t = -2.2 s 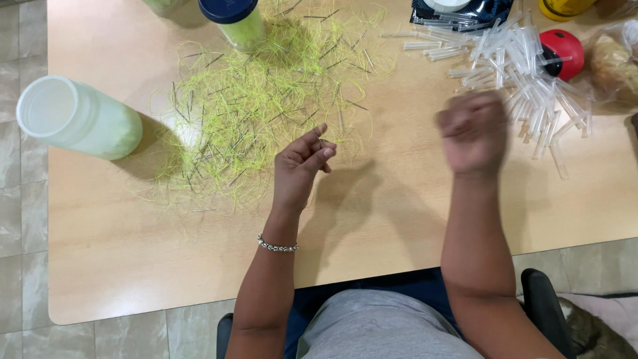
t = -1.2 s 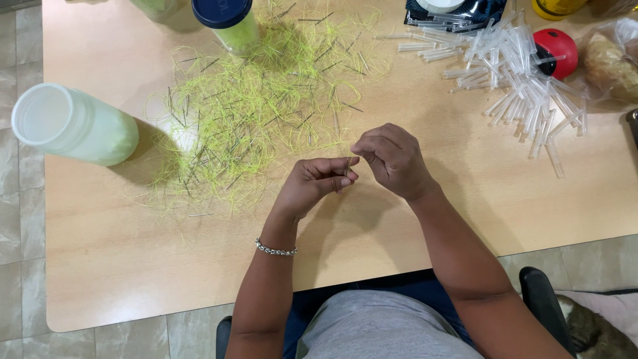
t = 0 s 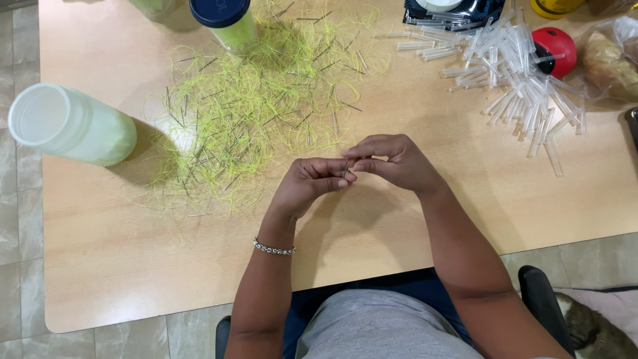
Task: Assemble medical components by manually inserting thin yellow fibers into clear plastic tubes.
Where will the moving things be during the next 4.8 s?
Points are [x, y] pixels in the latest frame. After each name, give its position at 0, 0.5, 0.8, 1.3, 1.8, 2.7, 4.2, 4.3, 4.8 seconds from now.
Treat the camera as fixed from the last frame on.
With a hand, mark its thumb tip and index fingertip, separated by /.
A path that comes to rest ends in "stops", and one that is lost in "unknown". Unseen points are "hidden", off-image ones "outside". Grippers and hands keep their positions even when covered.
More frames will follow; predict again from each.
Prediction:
yellow fiber with metal needle: [348, 167] [348, 173] [350, 173] [353, 175] [341, 164] [325, 150] [344, 166] [342, 168] [315, 145]
left hand: [348, 184]/[352, 163] [351, 190]/[355, 169] [348, 179]/[352, 172] [351, 189]/[359, 178] [341, 181]/[348, 161] [331, 156]/[323, 133] [346, 182]/[349, 161] [346, 184]/[350, 162] [327, 156]/[316, 132]
right hand: [353, 168]/[345, 154] [352, 168]/[352, 165] [349, 170]/[350, 169] [354, 169]/[349, 167] [346, 154]/[344, 153] [343, 157]/[339, 156] [347, 146]/[347, 148] [346, 146]/[346, 148] [336, 157]/[337, 159]

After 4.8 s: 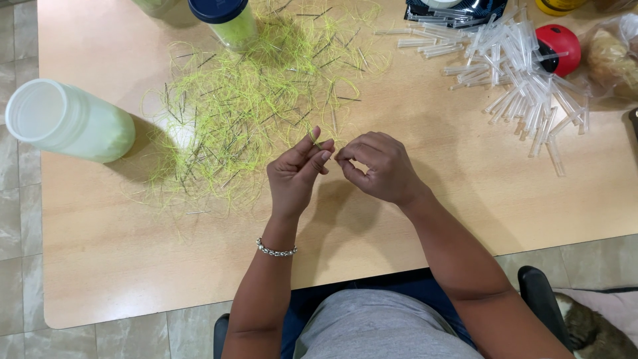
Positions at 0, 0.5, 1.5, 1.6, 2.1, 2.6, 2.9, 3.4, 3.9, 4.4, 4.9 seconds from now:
yellow fiber with metal needle: [317, 144] [331, 147] [345, 159] [346, 160] [348, 162] [337, 152] [334, 147] [325, 143] [324, 143] [339, 146] [342, 153]
left hand: [328, 155]/[318, 130] [336, 156]/[332, 137] [348, 171]/[349, 156] [350, 173]/[351, 156] [351, 181]/[352, 160] [344, 169]/[342, 146] [338, 158]/[332, 137] [331, 150]/[323, 131] [331, 150]/[322, 132] [338, 156]/[331, 139] [343, 163]/[335, 147]
right hand: [338, 156]/[338, 158] [343, 166]/[344, 174] [347, 155]/[341, 149] [348, 156]/[345, 150] [354, 146]/[352, 143] [345, 151]/[342, 147] [347, 148]/[340, 147] [339, 152]/[333, 150] [337, 154]/[335, 157] [345, 149]/[347, 135] [344, 163]/[342, 152]

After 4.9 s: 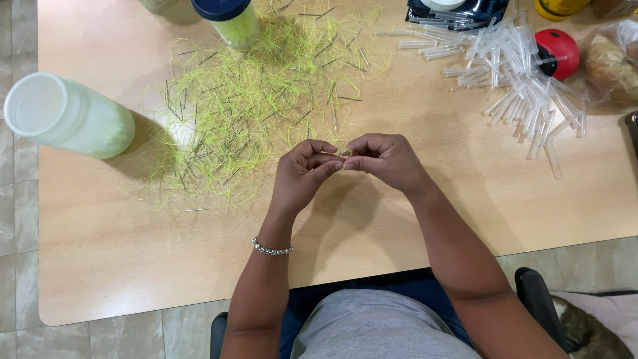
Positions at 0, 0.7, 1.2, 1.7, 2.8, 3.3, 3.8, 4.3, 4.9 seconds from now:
yellow fiber with metal needle: [344, 154] [337, 169] [344, 159] [346, 154] [340, 159] [360, 168] [510, 129] [515, 128] [494, 127]
clear plastic tube: hidden hidden hidden hidden hidden hidden hidden [468, 58] [419, 109]
left hand: [345, 164]/[337, 148] [339, 176]/[336, 149] [349, 165]/[346, 160] [345, 159]/[342, 150] [340, 164]/[340, 157] [359, 169]/[358, 168] [460, 100]/[461, 80] [455, 82]/[461, 77] [422, 114]/[427, 104]
right hand: [345, 164]/[344, 153] [337, 174]/[335, 166] [348, 154]/[347, 150] [349, 150]/[350, 148] [341, 164]/[341, 162] [361, 164]/[369, 164] [510, 134]/[510, 131] [517, 131]/[515, 128] [497, 129]/[497, 127]

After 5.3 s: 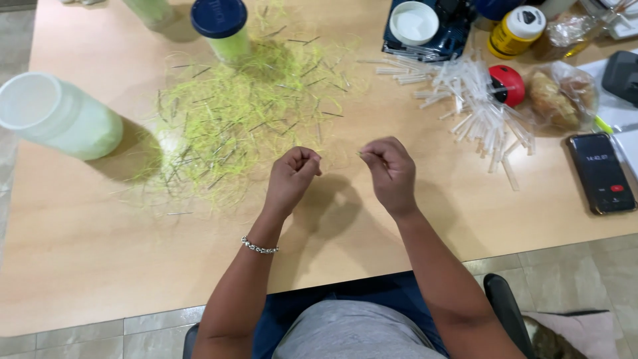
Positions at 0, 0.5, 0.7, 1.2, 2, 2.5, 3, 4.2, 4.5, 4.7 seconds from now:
yellow fiber with metal needle: [361, 153] [316, 153] [312, 158] [313, 159] [314, 156] [313, 160] hidden hidden [316, 165] [314, 165]
left hand: [316, 160]/[320, 160] [315, 157]/[315, 150] [317, 160]/[316, 151] [315, 163]/[311, 152] [313, 161]/[312, 155] [314, 163]/[311, 157] [310, 165]/[309, 161] [310, 173]/[312, 171] [311, 168]/[315, 165] [310, 168]/[313, 167]
right hand: [362, 150]/[362, 151] [322, 149]/[321, 150] [317, 153]/[316, 154] [319, 153]/[316, 155] [320, 151]/[317, 154] [315, 156]/[313, 159] [315, 158]/[314, 161] [308, 174]/[301, 164] [311, 171]/[308, 157] [318, 159]/[315, 151]

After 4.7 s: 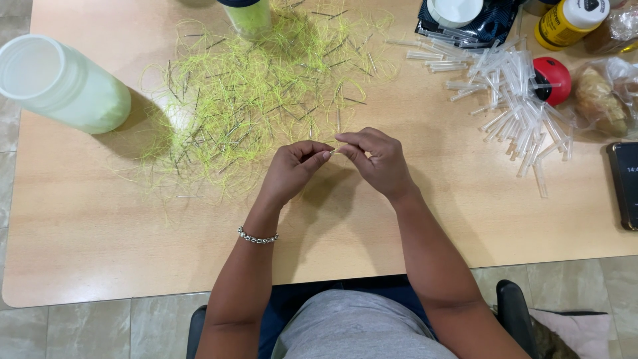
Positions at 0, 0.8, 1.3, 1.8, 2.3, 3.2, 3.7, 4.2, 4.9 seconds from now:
right hand: [339, 145]/[337, 136] [335, 147]/[331, 145] [338, 150]/[337, 139] [333, 151]/[332, 146] [332, 155]/[333, 145] [337, 156]/[339, 148] [334, 154]/[334, 149] stops

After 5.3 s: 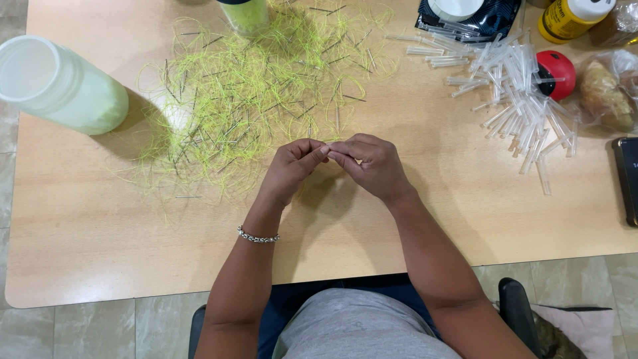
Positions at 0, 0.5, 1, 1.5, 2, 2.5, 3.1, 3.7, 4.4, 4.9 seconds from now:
left hand: [328, 148]/[330, 150] [330, 147]/[332, 151] [328, 147]/[330, 147] [329, 149]/[331, 144] [331, 148]/[331, 142] [331, 153]/[330, 147] [329, 154]/[328, 146] [328, 160]/[327, 160] [333, 152]/[336, 152] [337, 147]/[342, 139]
right hand: [331, 151]/[325, 147] [329, 154]/[324, 146] [336, 144]/[333, 138] [337, 141]/[338, 137] [341, 141]/[345, 134] [339, 148]/[340, 147] [343, 143]/[344, 145] [333, 161]/[334, 158] [336, 153]/[336, 152] [345, 144]/[346, 142]

